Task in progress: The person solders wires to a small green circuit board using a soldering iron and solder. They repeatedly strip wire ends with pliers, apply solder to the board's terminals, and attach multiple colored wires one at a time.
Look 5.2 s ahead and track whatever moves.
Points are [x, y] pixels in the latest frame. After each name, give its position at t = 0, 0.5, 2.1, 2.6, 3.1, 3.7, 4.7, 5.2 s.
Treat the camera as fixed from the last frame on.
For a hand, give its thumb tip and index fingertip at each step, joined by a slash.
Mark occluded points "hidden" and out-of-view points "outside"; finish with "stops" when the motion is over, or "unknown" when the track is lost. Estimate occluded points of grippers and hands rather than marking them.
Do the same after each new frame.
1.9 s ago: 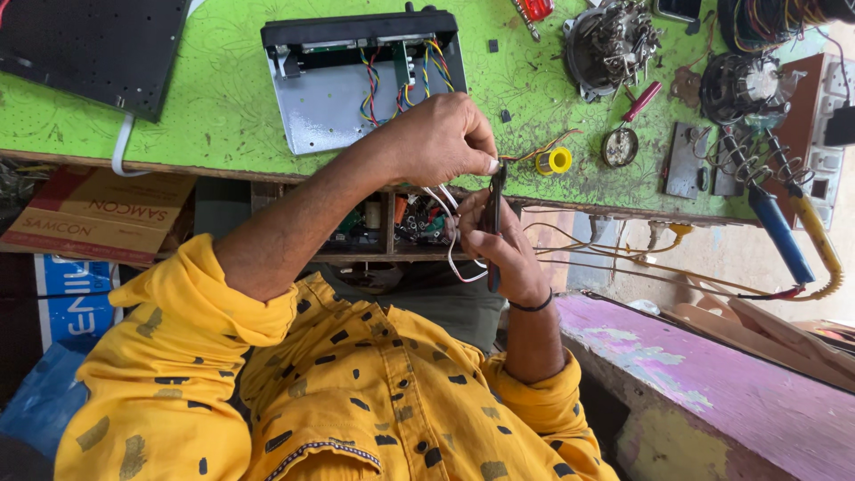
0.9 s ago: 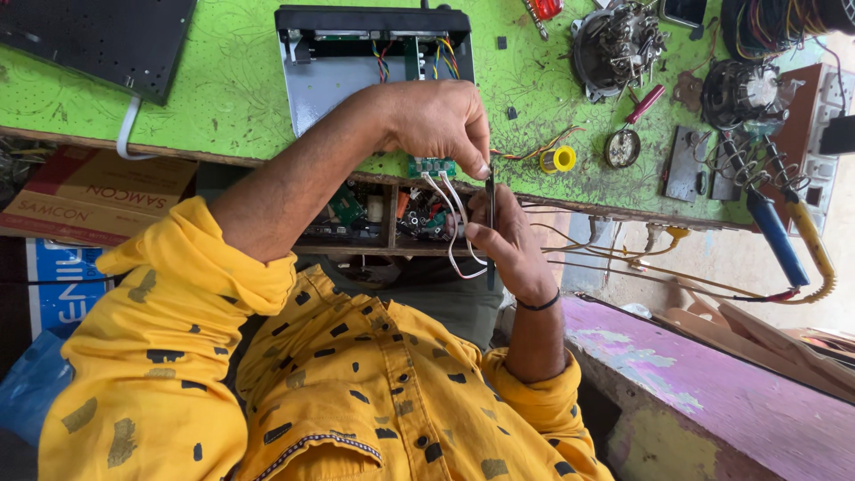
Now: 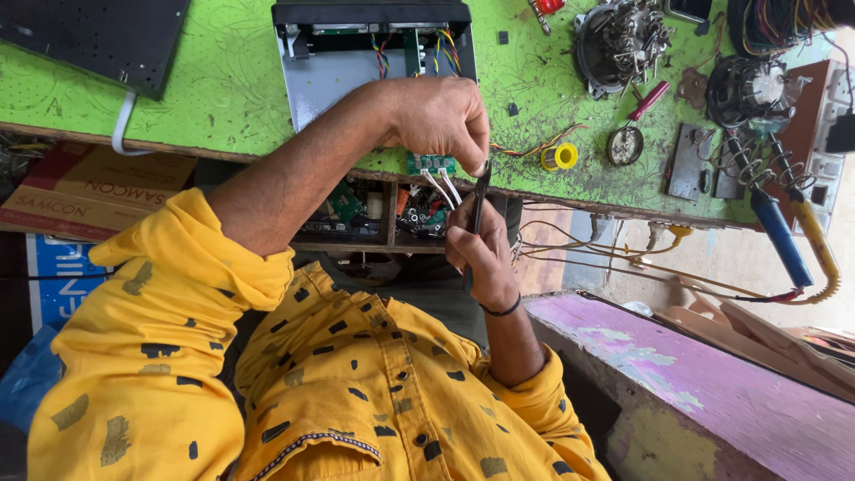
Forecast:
red and blue handled pliers: [477, 214] [500, 213] [531, 64] stops
small blue handled wire cutter: hidden hidden hidden hidden hidden [540, 175] [540, 167] [657, 76]
twisted yellow, blue and green wires: [437, 57] [438, 60] [458, 89] [474, 94] [457, 97] [437, 63] [432, 82] [497, 76]
left hand: [472, 177]/[475, 167] [485, 172]/[482, 164] [500, 109]/[496, 105] [520, 105]/[514, 104] [493, 124]/[493, 114] [536, 122]/[530, 121] [534, 140]/[526, 136] [513, 95]/[510, 93]
right hand: [457, 232]/[462, 229] [485, 241]/[473, 211] unknown

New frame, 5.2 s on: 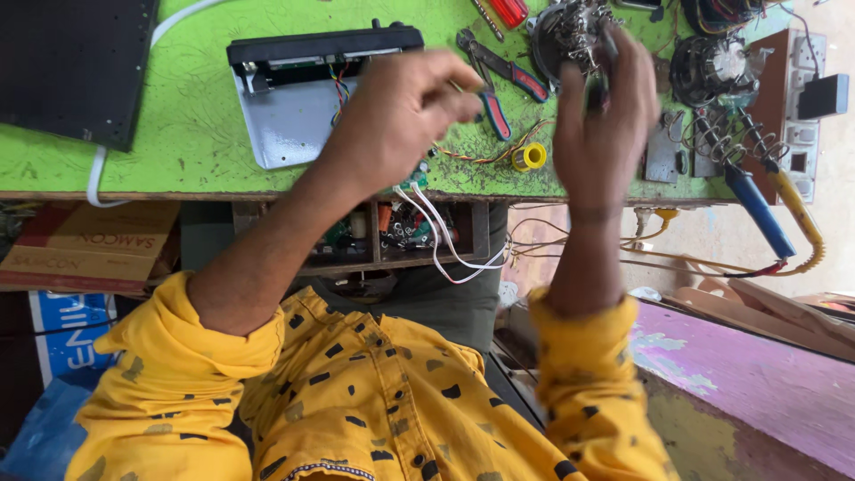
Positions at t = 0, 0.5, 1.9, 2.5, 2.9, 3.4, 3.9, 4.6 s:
red and blue handled pliers: [492, 73] [492, 73] [529, 123] [504, 138] [501, 140] [488, 141] [526, 125] [489, 148]
small blue handled wire cutter: [600, 73] hidden outside stops
twisted yellow, blue and green wires: [454, 88] [436, 84] [461, 85] [457, 96] [455, 96] [456, 90] [453, 91] [443, 100]
left hand: [472, 104]/[469, 103] [435, 91]/[437, 86] [480, 93]/[485, 88] [481, 101]/[482, 101] [481, 102]/[481, 100] [466, 98]/[463, 103] [470, 95]/[464, 81] [458, 102]/[457, 104]

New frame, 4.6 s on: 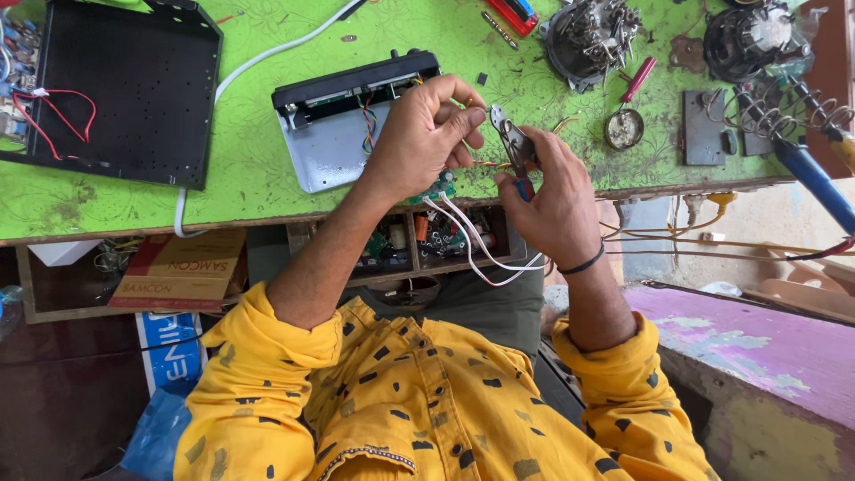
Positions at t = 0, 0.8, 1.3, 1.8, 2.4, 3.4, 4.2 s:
red and blue handled pliers: [516, 151] [506, 156] [519, 143] [503, 154] [503, 156] [496, 158] [513, 176]
twisted yellow, blue and green wires: [468, 111] [464, 112] [461, 94] [465, 109] stops
right hand: [501, 176]/[519, 131] [506, 186]/[515, 175] [507, 177]/[523, 138] [492, 185]/[505, 148] [491, 187]/[507, 161] [485, 199]/[480, 177] [492, 200]/[509, 169]

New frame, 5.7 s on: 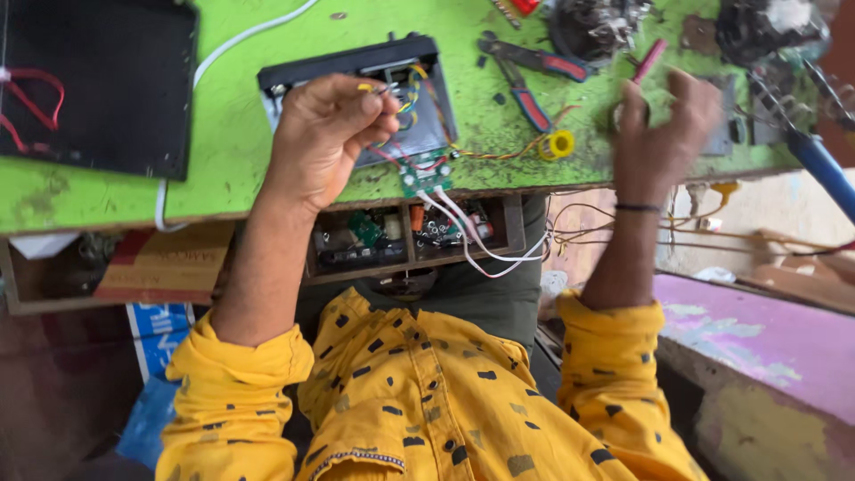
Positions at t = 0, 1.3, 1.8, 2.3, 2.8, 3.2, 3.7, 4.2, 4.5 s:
round metal flux tin: [629, 118] [460, 164] [454, 167] [469, 151] [460, 159] stops
left hand: [371, 102]/[375, 95] [437, 150]/[432, 148] [436, 149]/[425, 149] [434, 148]/[434, 154] [433, 147]/[429, 160] [433, 147]/[430, 158] [433, 148]/[429, 157] [432, 151]/[428, 168] [432, 151]/[428, 168]
right hand: [611, 85]/[652, 63] [451, 201]/[485, 133] [447, 208]/[481, 138] [465, 188]/[494, 122] [452, 196]/[481, 134] [459, 191]/[483, 131] [460, 191]/[486, 130] [468, 183]/[480, 128] [467, 182]/[477, 128]

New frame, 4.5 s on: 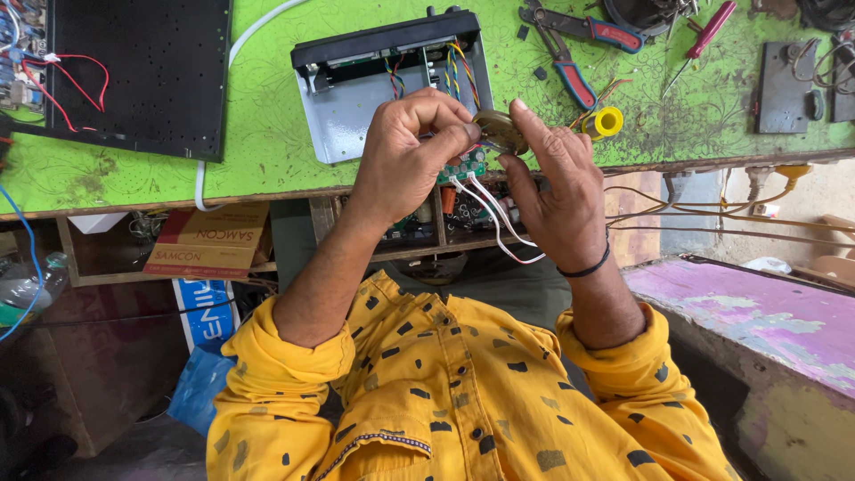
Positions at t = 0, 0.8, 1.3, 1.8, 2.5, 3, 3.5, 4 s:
round metal flux tin: [500, 132] [558, 55] stops
small green circuit board: [464, 166] [464, 166] [473, 142] [504, 139] [463, 135] [449, 127] [447, 118] [486, 109]
twisted yellow, blue and green wires: [453, 77] [447, 84] [445, 92] [445, 90] [453, 94] [456, 98] [453, 102] hidden
left hand: [469, 130]/[464, 149] [445, 126]/[443, 123] [435, 137]/[430, 134] [436, 131]/[424, 134] [471, 155]/[464, 154] [479, 160]/[464, 164] stops
right hand: [504, 163]/[518, 105] [539, 98]/[570, 49] [461, 190]/[480, 154] [475, 172]/[507, 166] [484, 192]/[497, 164] [505, 192]/[513, 170] [699, 184]/[704, 174] outside

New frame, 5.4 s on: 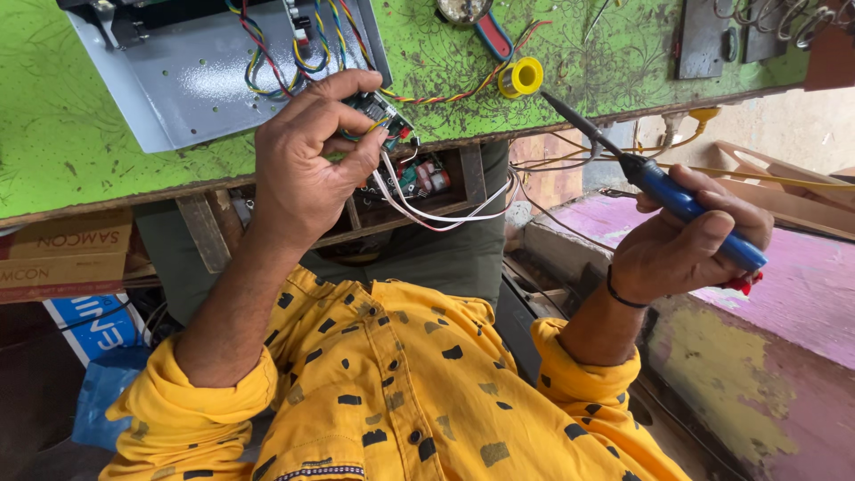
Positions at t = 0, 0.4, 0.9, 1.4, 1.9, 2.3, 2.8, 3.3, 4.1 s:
blue soldering iron: [675, 198] [675, 198] [687, 221] [665, 236] [600, 268] [573, 260] [566, 249] [561, 243] [587, 249]
left hand: [380, 133]/[369, 135] [387, 132]/[375, 133] [365, 135]/[352, 126] [372, 130]/[362, 125] [386, 129]/[379, 125] [389, 128]/[383, 126] stops
right hand: [728, 227]/[723, 196] [729, 226]/[724, 195] [732, 243]/[732, 222] [670, 238]/[714, 233] [577, 278]/[628, 254] [543, 262]/[594, 240] [538, 254]/[590, 230] [535, 251]/[590, 227] [558, 262]/[620, 236]

